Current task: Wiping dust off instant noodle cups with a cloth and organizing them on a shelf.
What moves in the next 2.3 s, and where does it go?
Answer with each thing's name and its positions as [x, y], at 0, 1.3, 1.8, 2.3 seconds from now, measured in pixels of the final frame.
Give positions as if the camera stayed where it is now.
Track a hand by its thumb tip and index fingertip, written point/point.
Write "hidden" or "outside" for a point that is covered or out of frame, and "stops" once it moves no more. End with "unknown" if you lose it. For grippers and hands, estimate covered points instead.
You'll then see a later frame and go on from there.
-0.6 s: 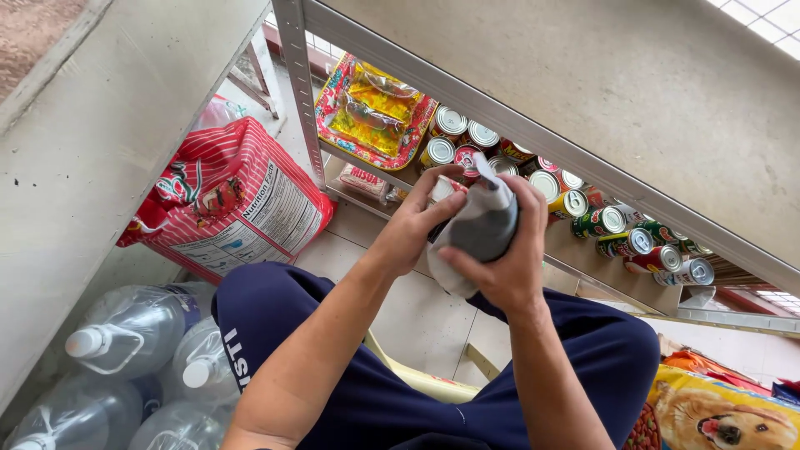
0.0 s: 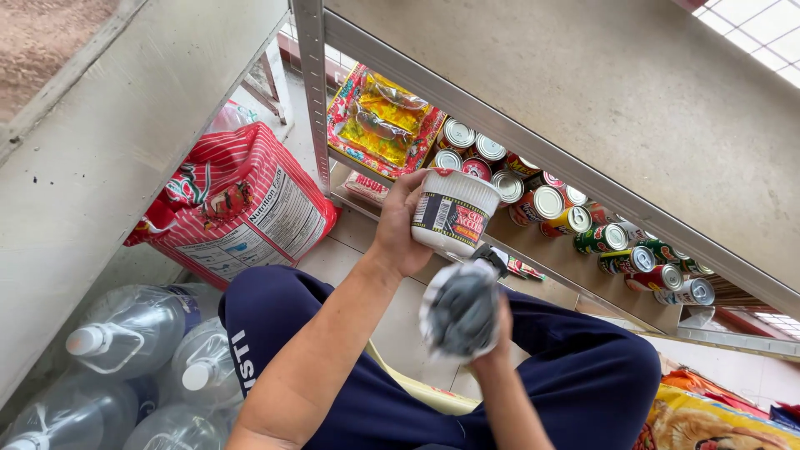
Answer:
white instant noodle cup: [454, 212] hidden [438, 239] [453, 218]
grey and white cloth: [460, 310] [489, 228] [471, 217] [499, 216]
left hand: [424, 171]/[451, 175] [491, 270]/[475, 169] [460, 235]/[446, 162] [464, 246]/[443, 156]
right hand: [511, 277]/[486, 273] [483, 231]/[489, 201] [453, 252]/[466, 208] [490, 212]/[486, 200]

